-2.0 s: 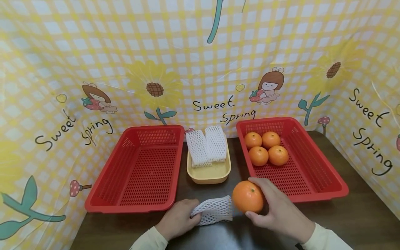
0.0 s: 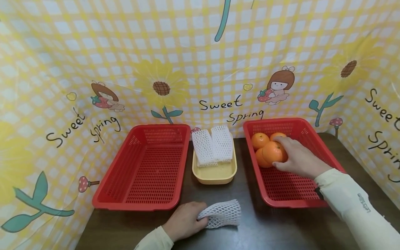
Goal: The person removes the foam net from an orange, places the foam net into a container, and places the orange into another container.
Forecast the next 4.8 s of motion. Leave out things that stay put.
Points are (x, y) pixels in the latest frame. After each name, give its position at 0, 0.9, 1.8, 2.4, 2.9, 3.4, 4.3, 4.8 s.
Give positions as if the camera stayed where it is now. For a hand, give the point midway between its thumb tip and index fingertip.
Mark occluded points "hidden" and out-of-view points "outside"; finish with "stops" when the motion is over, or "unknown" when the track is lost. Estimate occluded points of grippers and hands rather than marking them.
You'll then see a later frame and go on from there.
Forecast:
orange: (274, 153) (270, 173) (272, 176) stops
white foam net: (220, 214) (221, 215) (223, 214) (223, 210) (225, 207) (226, 196) (214, 160) (213, 156)
left hand: (199, 216) (201, 217) (202, 217) (203, 214) (205, 211) (207, 201) (197, 165) (196, 157)
right hand: (264, 152) (260, 170) (261, 172) (253, 178) (248, 196) stops

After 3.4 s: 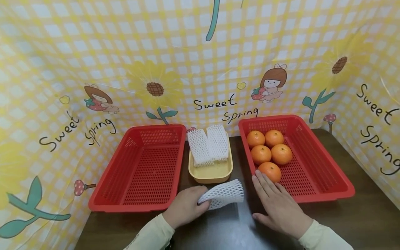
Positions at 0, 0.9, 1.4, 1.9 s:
white foam net: (222, 194) (210, 159) (209, 155) (211, 167)
left hand: (203, 200) (192, 164) (191, 157) (196, 165)

